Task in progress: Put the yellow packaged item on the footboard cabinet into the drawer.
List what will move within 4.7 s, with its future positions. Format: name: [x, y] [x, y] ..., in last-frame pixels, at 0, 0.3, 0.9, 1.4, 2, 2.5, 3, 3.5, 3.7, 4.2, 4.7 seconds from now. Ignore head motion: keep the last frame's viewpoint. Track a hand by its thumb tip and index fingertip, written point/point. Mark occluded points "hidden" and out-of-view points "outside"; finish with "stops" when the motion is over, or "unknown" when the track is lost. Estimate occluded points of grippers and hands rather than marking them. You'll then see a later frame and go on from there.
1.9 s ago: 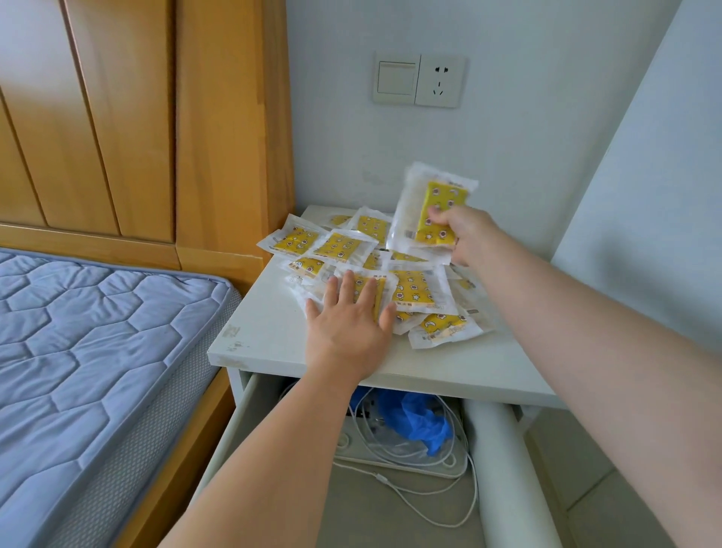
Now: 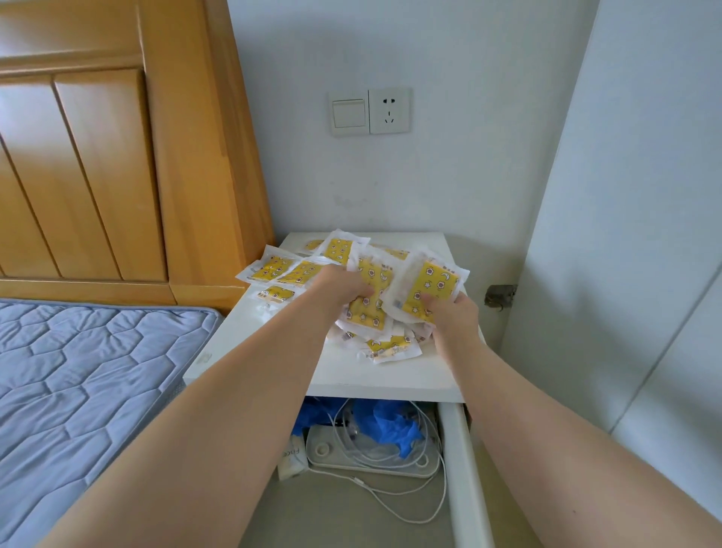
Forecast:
yellow patterned packets: [429, 289] [450, 298] outside outside outside outside outside outside outside outside hidden
yellow patterned packets: [370, 293] [365, 299] [290, 522] [294, 525] outside outside outside outside outside outside hidden
left hand: [372, 290]/[354, 281] [367, 293]/[357, 281] [295, 513]/[291, 490] [300, 517]/[298, 492] outside/[338, 541] outside outside outside/[373, 530] [350, 523]/[370, 491] [347, 445]/[353, 367] [323, 318]/[315, 280]
right hand: [418, 299]/[421, 288] [442, 307]/[436, 292] [388, 538]/[377, 516] outside [351, 508]/[356, 521] outside outside outside/[410, 546] [442, 547]/[425, 521] [457, 460]/[438, 403] [369, 305]/[380, 284]

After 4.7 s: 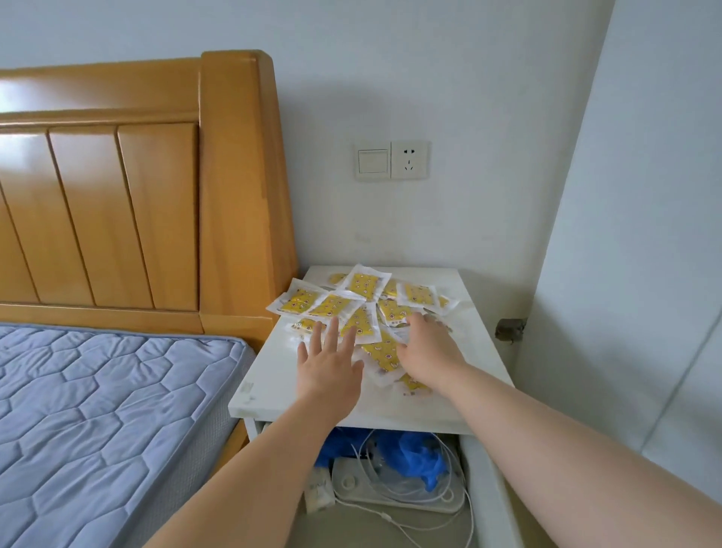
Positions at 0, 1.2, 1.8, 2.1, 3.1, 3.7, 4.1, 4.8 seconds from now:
yellow patterned packets: [360, 323] [354, 316] [389, 293] [416, 323] [404, 314] [399, 312] [412, 292] [416, 476]
yellow patterned packets: [298, 301] [298, 301] [298, 301] [298, 301] [295, 302] [305, 271] [318, 294] [347, 518]
left hand: [359, 350]/[350, 314] [350, 345]/[330, 314] [351, 344]/[327, 318] [352, 346]/[334, 323] [297, 315]/[284, 319] [293, 281]/[290, 280] [325, 306]/[319, 292] [353, 503]/[363, 493]
right hand: [402, 340]/[409, 319] [367, 311]/[371, 310] [391, 287]/[403, 292] [422, 321]/[435, 317] [411, 310]/[419, 304] [402, 312]/[413, 307] [409, 295]/[414, 293] [414, 473]/[411, 448]

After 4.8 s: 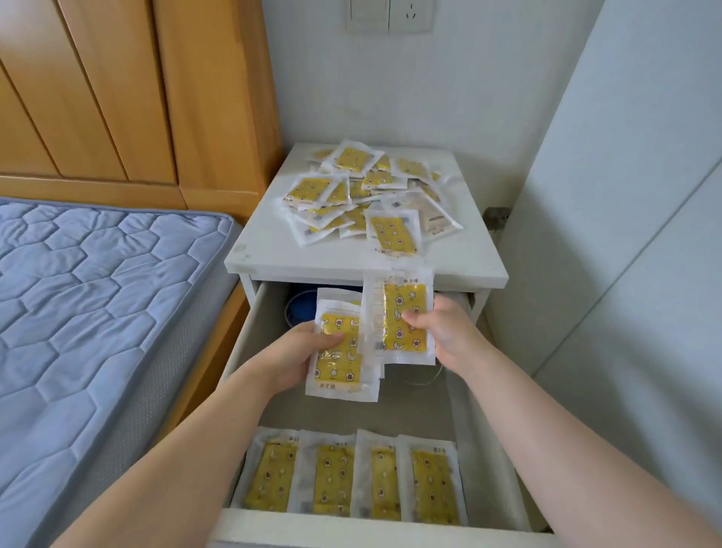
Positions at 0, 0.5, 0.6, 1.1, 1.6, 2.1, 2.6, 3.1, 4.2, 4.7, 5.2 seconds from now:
yellow patterned packets: [403, 316] [360, 417] [327, 437] [276, 475] [276, 475] [276, 475] [276, 475] [276, 475] hidden hidden hidden
yellow patterned packets: [342, 348] [296, 353] [295, 350] [298, 359] [324, 384] [348, 409] [333, 477] [333, 477] hidden hidden hidden
left hand: [346, 338]/[355, 333] [300, 335]/[300, 331] [298, 330]/[299, 329] [305, 342]/[304, 338] [336, 370]/[340, 370] [299, 433]/[315, 406] [302, 451]/[321, 427] [315, 409]/[328, 384] [392, 234]/[389, 209] [394, 231]/[385, 212] [387, 227]/[365, 214]
right hand: [400, 317]/[399, 299] [364, 414]/[357, 406] [331, 435]/[330, 427] [339, 408]/[356, 419] [349, 374]/[343, 353] [373, 380]/[373, 388] [337, 470]/[343, 438] [342, 416]/[342, 384] [432, 247]/[433, 224] [441, 249]/[443, 246] [427, 277]/[449, 243]

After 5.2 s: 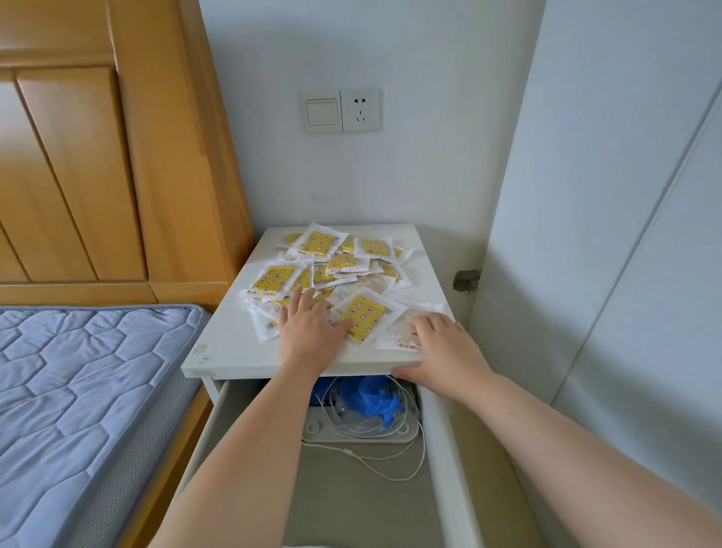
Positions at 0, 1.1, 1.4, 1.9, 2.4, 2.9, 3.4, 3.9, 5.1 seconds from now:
yellow patterned packets: [363, 316] [368, 320] [364, 317] [350, 306] [370, 296] [371, 294] [368, 289] [368, 294] [321, 436]
yellow patterned packets: [274, 279] [274, 279] [274, 279] [274, 279] [274, 279] [292, 275] [301, 276] [308, 267] [296, 439]
left hand: [349, 313]/[328, 300] [343, 303]/[331, 303] [326, 308]/[325, 320] [316, 305]/[316, 315] [309, 289]/[314, 280] [291, 282]/[276, 280] [308, 281]/[285, 249] [309, 270]/[304, 258] [303, 432]/[308, 412]
right hand: [389, 365]/[410, 325] [368, 311]/[375, 301] [384, 294]/[388, 287] [358, 312]/[360, 288] [381, 279]/[375, 277] [385, 280]/[375, 275] [383, 281]/[375, 277] [381, 281]/[373, 276] [360, 402]/[363, 401]

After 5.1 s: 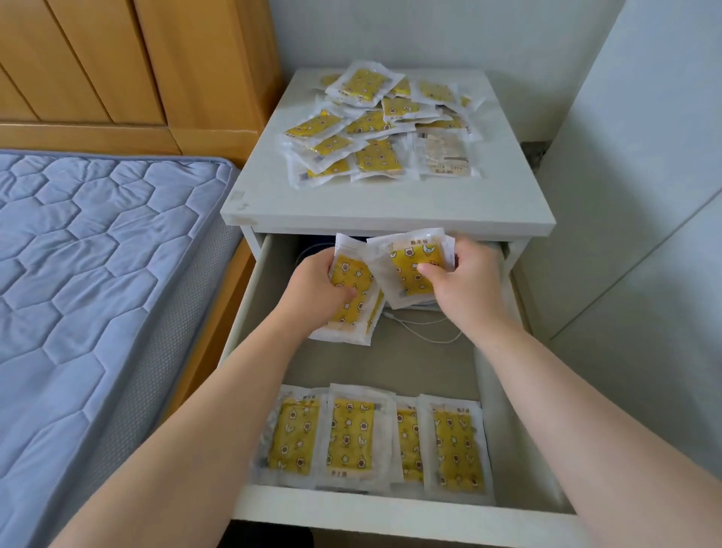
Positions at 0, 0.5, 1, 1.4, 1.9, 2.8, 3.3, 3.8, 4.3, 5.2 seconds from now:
yellow patterned packets: [414, 267] [357, 408] [374, 446] [374, 446] [374, 446] [374, 446] [374, 446] [374, 446] [374, 446] hidden
yellow patterned packets: [351, 290] [317, 318] [326, 324] [370, 335] [411, 345] [459, 459] [478, 458] [478, 458] [478, 458] hidden
yellow packets with white backs: [443, 155] [443, 155] [443, 155] [443, 155] [443, 155] [443, 155] [443, 155] [443, 155] [443, 155] [474, 120]
left hand: [354, 288]/[359, 268] [324, 302]/[327, 287] [340, 315]/[335, 291] [387, 332]/[381, 299] [394, 353]/[400, 324] [393, 422]/[401, 392] [392, 337]/[407, 321] [372, 198]/[393, 191] [379, 157]/[371, 116] [381, 177]/[405, 170]
right hand: [419, 261]/[423, 260] [388, 371]/[378, 362] [377, 374]/[402, 377] [396, 310]/[394, 312] [414, 315]/[429, 317] [440, 441]/[441, 404] [426, 326]/[422, 325] [458, 207]/[443, 214] [454, 158]/[477, 140] [494, 130]/[490, 124]

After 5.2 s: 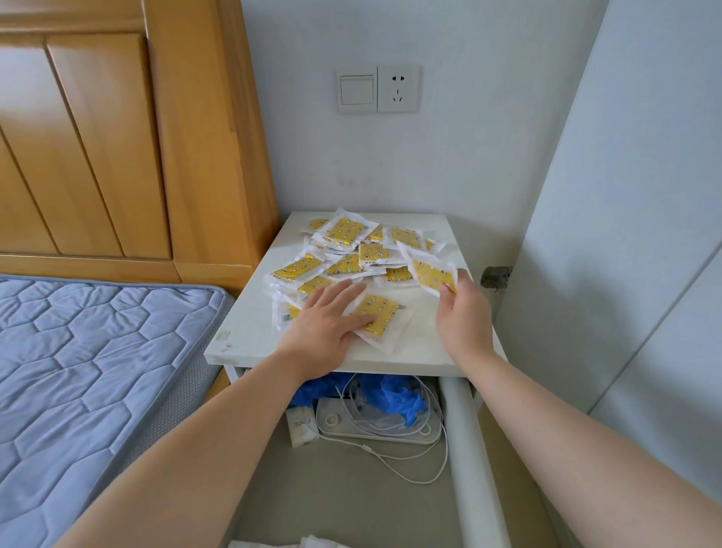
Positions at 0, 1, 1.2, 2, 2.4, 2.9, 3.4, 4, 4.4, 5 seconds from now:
yellow packets with white backs: [431, 273] [384, 321] [386, 318] [406, 305] [407, 305] [411, 302] [415, 302] [415, 302] [406, 312] [429, 318]
yellow patterned packets: [314, 288] [314, 288] [314, 288] [333, 292] [341, 303] [348, 313] [350, 323] [354, 318] [342, 306] [344, 307]
left hand: [353, 323]/[375, 313] [337, 299]/[331, 276] [326, 305]/[321, 284] [321, 290]/[300, 290] [326, 316]/[303, 273] [352, 312]/[305, 286] [355, 328]/[333, 286] [361, 317]/[329, 284] [337, 292]/[316, 266] [336, 294]/[316, 266]
right hand: [447, 284]/[444, 277] [382, 320]/[378, 300] [387, 317]/[387, 300] [397, 322]/[386, 291] [387, 319]/[388, 294] [390, 319]/[388, 309] [389, 315]/[391, 306] [389, 314]/[391, 311] [389, 310]/[392, 304] [415, 331]/[388, 297]

